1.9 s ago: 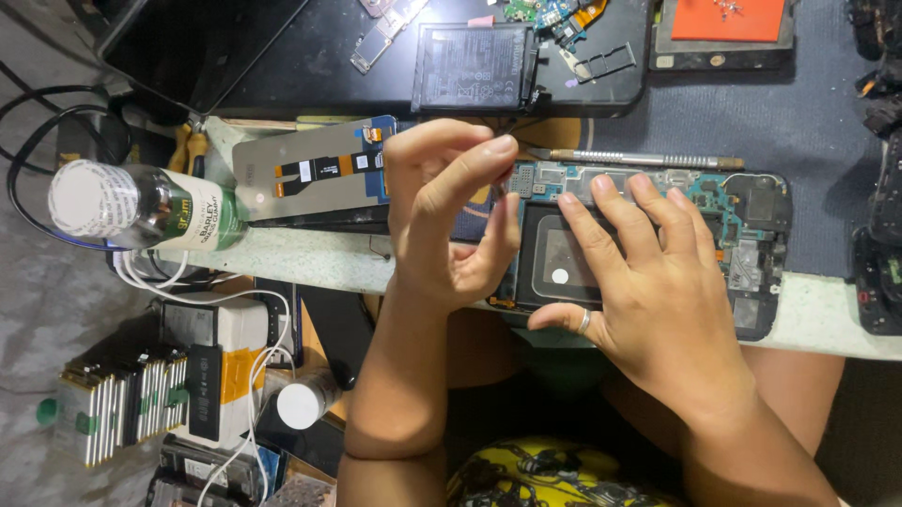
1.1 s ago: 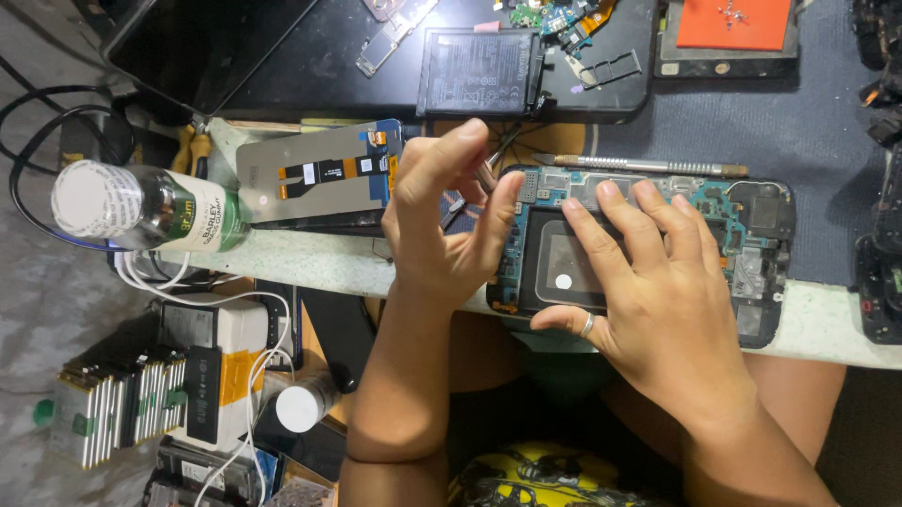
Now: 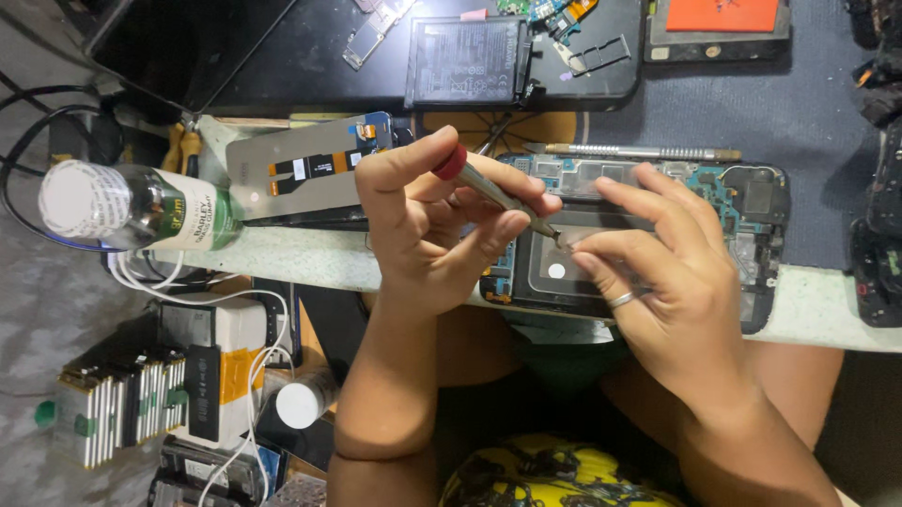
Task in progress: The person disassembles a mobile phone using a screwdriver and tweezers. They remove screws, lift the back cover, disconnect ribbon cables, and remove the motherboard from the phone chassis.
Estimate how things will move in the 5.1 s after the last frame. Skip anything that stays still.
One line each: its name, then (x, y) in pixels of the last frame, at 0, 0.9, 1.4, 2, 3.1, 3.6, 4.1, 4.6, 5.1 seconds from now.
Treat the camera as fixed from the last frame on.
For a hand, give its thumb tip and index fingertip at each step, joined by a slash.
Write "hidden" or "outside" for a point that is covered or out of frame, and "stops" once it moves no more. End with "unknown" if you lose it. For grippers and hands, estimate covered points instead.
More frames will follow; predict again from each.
red-capped precision screwdriver: (493, 193) (432, 175) (434, 175) (415, 192) (401, 246) stops
left hand: (524, 227)/(452, 137) (474, 173)/(357, 151) (469, 173)/(338, 155) (444, 196)/(337, 173) (409, 251)/(326, 217) (407, 252)/(322, 218) (410, 248)/(324, 214) stops
right hand: (577, 259)/(589, 243) (755, 319)/(745, 297) outside/(892, 313) (716, 272)/(734, 277) (501, 302)/(511, 278) (503, 307)/(510, 285) (511, 304)/(509, 273) (510, 289)/(513, 285) (531, 325)/(508, 313)

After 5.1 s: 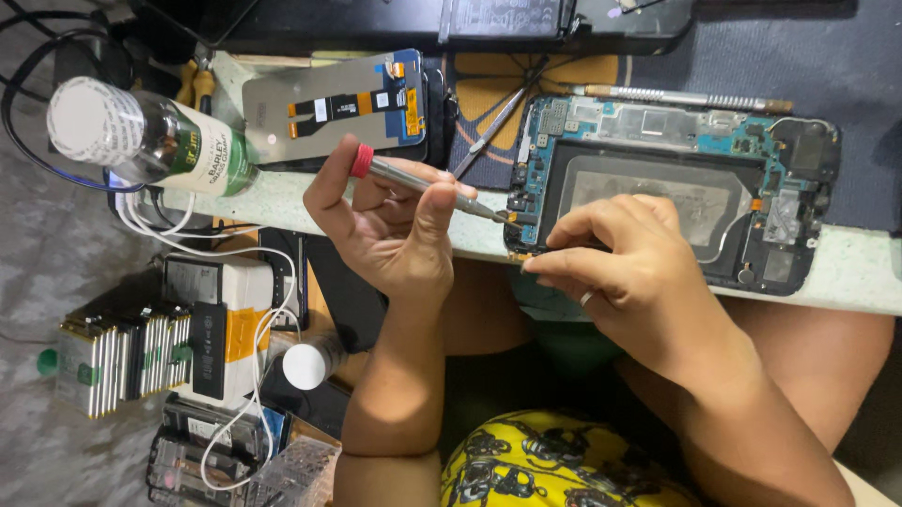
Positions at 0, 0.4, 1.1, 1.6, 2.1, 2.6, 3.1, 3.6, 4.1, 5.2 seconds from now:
red-capped precision screwdriver: (427, 187) (427, 190) (432, 181) (437, 177) (437, 174) (583, 10) outside (747, 48) (796, 56) (739, 217)
opened phone chassis with blue motherboard: (674, 193) (674, 193) (674, 193) (674, 193) (659, 189) (665, 190) (655, 184) (666, 180) (654, 180) (652, 177)
left hand: (440, 192)/(351, 151) (440, 193)/(354, 153) (445, 178)/(354, 151) (452, 174)/(362, 147) (454, 175)/(364, 151) (602, 54)/outside (659, 13)/outside (736, 81)/outside (775, 89)/outside (724, 220)/(781, 176)
right hand: (556, 282)/(534, 266) (567, 286)/(551, 265) (546, 315)/(534, 250) (796, 201)/(876, 170) (801, 177)/(844, 160) (816, 175)/(871, 132) (793, 180)/(844, 136) (813, 164)/(854, 118) (815, 163)/(857, 116) (806, 192)/(835, 154)

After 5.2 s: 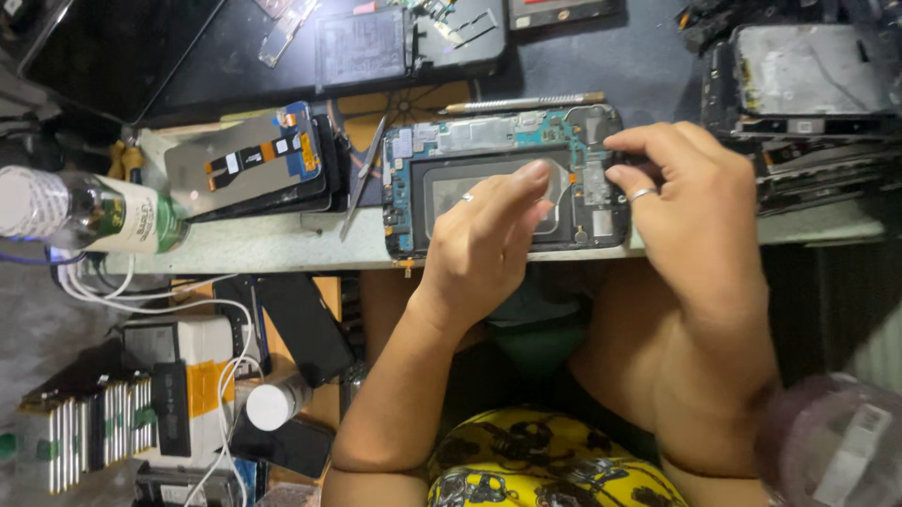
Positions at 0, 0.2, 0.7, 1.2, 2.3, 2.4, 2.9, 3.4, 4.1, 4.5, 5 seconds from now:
red-capped precision screwdriver: (538, 197) (525, 200) (512, 199) (605, 184) hidden hidden hidden hidden hidden hidden (623, 189)
left hand: (542, 202)/(539, 162) (540, 201)/(517, 174) (536, 205)/(501, 169) (627, 201)/(601, 150) (615, 212)/(678, 170) (621, 211)/(685, 170) (657, 190)/(666, 134) (638, 197)/(669, 151) (653, 198)/(680, 159) (651, 199)/(684, 155) (642, 192)/(651, 125)
right hand: (610, 170)/(616, 138) (617, 175)/(615, 143) (627, 192)/(621, 151) (635, 188)/(625, 148) (667, 180)/(629, 143) (659, 183)/(628, 144) (644, 186)/(634, 139) (654, 187)/(632, 139) (646, 202)/(650, 131) (641, 205)/(644, 140) (642, 211)/(639, 164)

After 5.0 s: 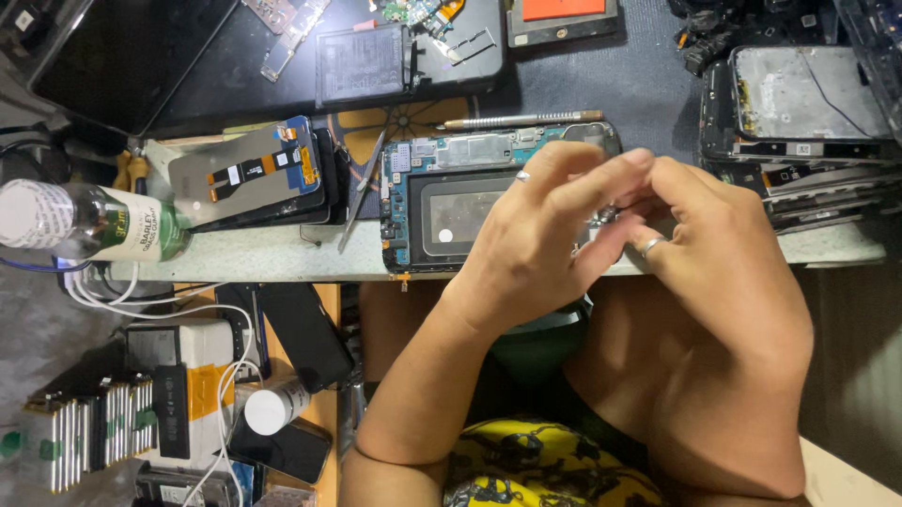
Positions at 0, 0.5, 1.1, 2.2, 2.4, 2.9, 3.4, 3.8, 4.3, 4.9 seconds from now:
red-capped precision screwdriver: (606, 214) (576, 188) (547, 201) (586, 145) (586, 146) hidden hidden hidden hidden hidden
left hand: (627, 215)/(629, 154) (602, 202)/(548, 152) (582, 209)/(505, 165) (584, 166)/(571, 112) (586, 166)/(576, 110) (593, 168)/(613, 111) (616, 180)/(632, 130) (598, 168)/(606, 115) (597, 175)/(599, 125) (597, 168)/(608, 120)
right hand: (631, 230)/(628, 183) (610, 238)/(607, 203) (596, 233)/(607, 213) (614, 191)/(624, 133) (611, 190)/(624, 132) (614, 192)/(627, 130) (615, 195)/(624, 141) (613, 201)/(610, 172) (616, 186)/(618, 147) (622, 199)/(620, 152)

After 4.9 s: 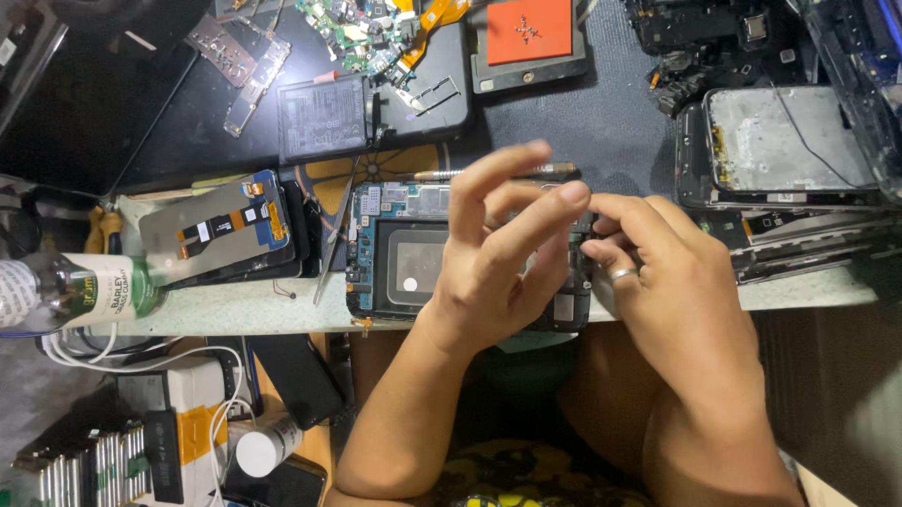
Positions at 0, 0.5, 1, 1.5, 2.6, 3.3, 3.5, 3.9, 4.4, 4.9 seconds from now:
red-capped precision screwdriver: hidden hidden hidden (538, 199) (488, 195) (512, 181) (583, 151) (583, 151) (580, 155) (588, 158)
left hand: (564, 224)/(562, 191) (571, 221)/(560, 191) (573, 222)/(566, 186) (558, 209)/(496, 167) (536, 202)/(437, 162) (552, 191)/(474, 147) (589, 162)/(566, 107) (583, 164)/(568, 111) (582, 163)/(567, 108) (586, 167)/(577, 113)
right hand: (596, 249)/(591, 202) (590, 249)/(592, 203) (592, 247)/(591, 200) (585, 248)/(587, 201) (556, 229)/(568, 223) (585, 227)/(607, 185) stops

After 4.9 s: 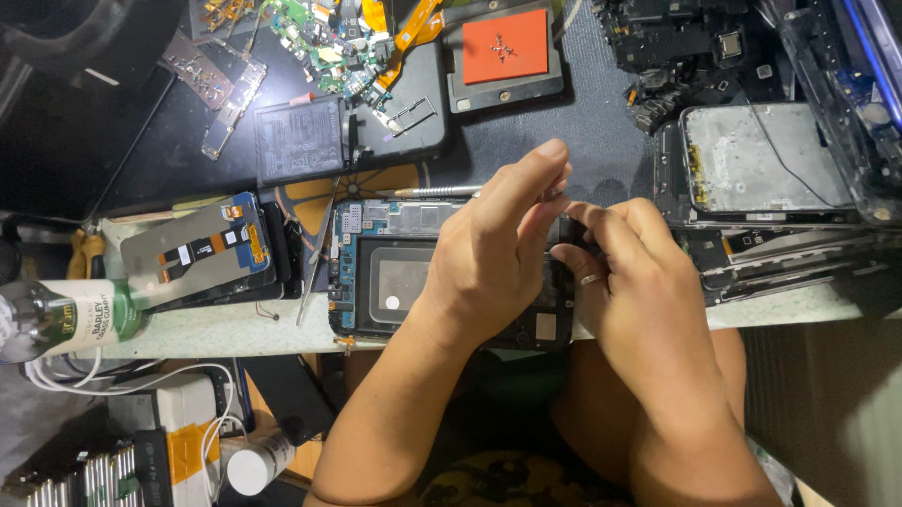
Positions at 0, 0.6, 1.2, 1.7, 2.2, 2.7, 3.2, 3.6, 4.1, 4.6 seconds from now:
red-capped precision screwdriver: (552, 189) (551, 189) hidden hidden hidden hidden hidden hidden (534, 176) (507, 174)
left hand: (555, 195)/(536, 149) (552, 195)/(541, 144) (551, 197)/(541, 148) (551, 204)/(546, 166) (581, 193)/(566, 146) (569, 188)/(565, 154) (573, 191)/(565, 151) (568, 190)/(559, 149) (564, 181)/(521, 124) (545, 179)/(465, 123)
right hand: (562, 250)/(577, 208) (562, 250)/(574, 208) (560, 250)/(563, 206) (558, 251)/(569, 211) (567, 251)/(576, 212) (586, 250)/(580, 208) (575, 254)/(579, 210) (576, 251)/(578, 216) (559, 253)/(571, 211) (560, 249)/(569, 210)

